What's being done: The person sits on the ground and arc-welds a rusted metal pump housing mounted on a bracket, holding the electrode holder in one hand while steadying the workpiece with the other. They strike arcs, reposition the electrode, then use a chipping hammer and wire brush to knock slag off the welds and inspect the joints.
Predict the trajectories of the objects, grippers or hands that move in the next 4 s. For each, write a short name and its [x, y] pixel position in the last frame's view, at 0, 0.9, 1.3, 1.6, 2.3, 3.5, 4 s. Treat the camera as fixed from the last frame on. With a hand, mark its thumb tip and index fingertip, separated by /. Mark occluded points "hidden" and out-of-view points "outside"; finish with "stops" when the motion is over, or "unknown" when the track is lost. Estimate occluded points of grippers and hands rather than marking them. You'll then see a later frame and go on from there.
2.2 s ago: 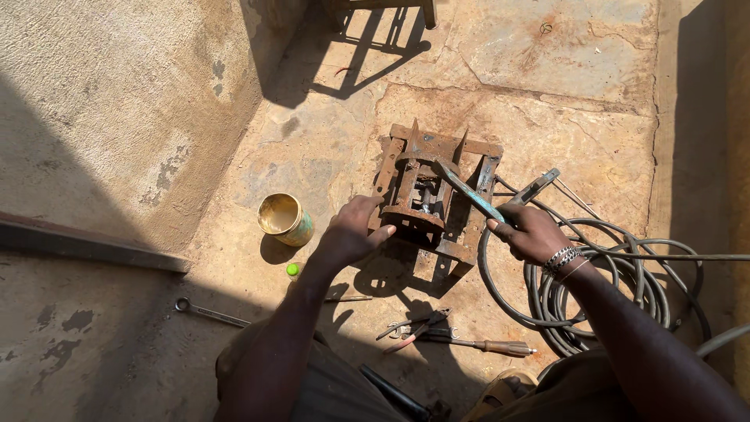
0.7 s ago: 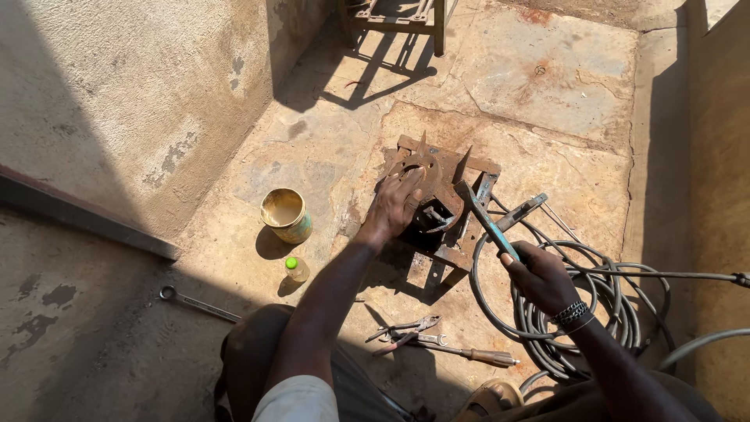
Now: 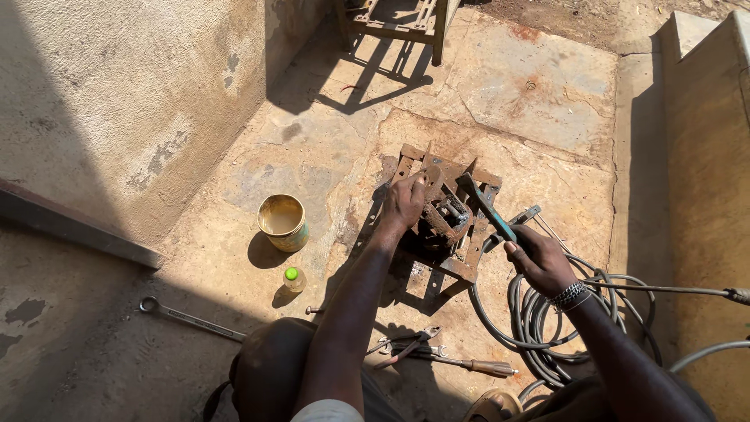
teal-shafted steel chisel: [492, 216] [516, 210] [499, 209] [492, 207] [496, 209] [586, 242] [553, 248]
left hand: [418, 178]/[422, 173] [426, 180]/[430, 184] [427, 177]/[424, 197] [425, 177]/[425, 195] [426, 178]/[423, 196] [425, 180]/[421, 198] [421, 184]/[425, 186]
right hand: [504, 241]/[500, 230] [559, 235]/[529, 215] [535, 222]/[522, 214] [516, 226]/[509, 215] [530, 229]/[521, 219] [546, 237]/[549, 237] [524, 251]/[525, 251]

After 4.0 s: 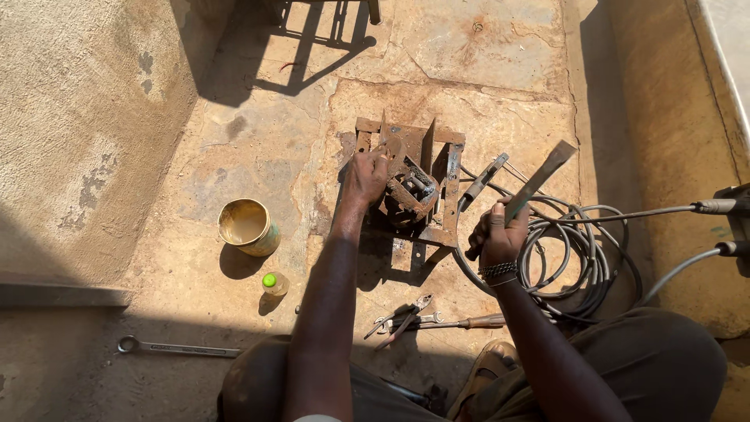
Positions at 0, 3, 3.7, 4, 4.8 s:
teal-shafted steel chisel: [524, 196] hidden [508, 175] [450, 198] [611, 168]
left hand: [381, 156]/[386, 157] [463, 230]/[484, 210] [370, 187]/[366, 168] [367, 181]/[363, 164] [368, 186]/[361, 174]

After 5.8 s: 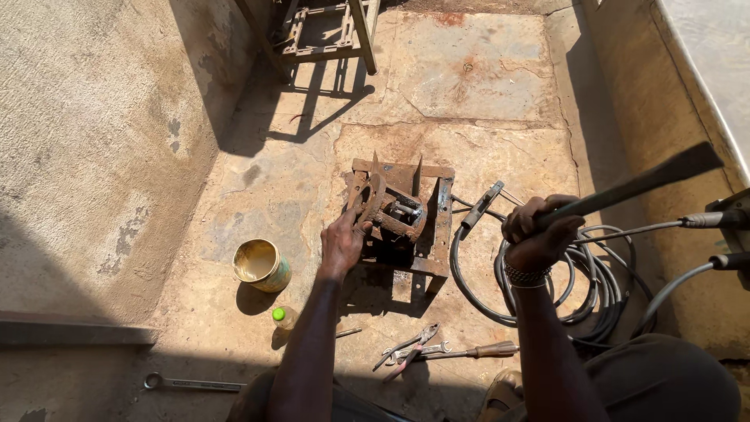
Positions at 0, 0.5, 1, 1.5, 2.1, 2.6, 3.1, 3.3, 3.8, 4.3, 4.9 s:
teal-shafted steel chisel: [615, 196] [598, 193] [616, 176] [587, 169] [545, 243] [562, 234] [566, 228] [463, 206] [431, 210] [428, 213] [453, 304]
rusty pump housing: [393, 207] [393, 209] [394, 210] [393, 210] [393, 209] [392, 208] [390, 207] [389, 206] [384, 206] [382, 208] [375, 207]
left hand: [364, 222]/[360, 208] [370, 222]/[360, 211] [368, 222]/[360, 210] [368, 223]/[359, 214] [369, 221]/[359, 212] [369, 223]/[358, 213] [366, 222]/[358, 213] [365, 219]/[356, 209] [363, 217]/[354, 208] [362, 215]/[354, 204] [310, 205]/[294, 188]
right hand: [551, 222]/[518, 215] [554, 224]/[523, 221] [556, 218]/[526, 216] [537, 222]/[514, 218] [502, 241]/[487, 236] [506, 230]/[490, 230] [508, 231]/[497, 225] [464, 217]/[467, 235] [440, 226]/[442, 240] [432, 229]/[436, 242] [451, 311]/[466, 307]

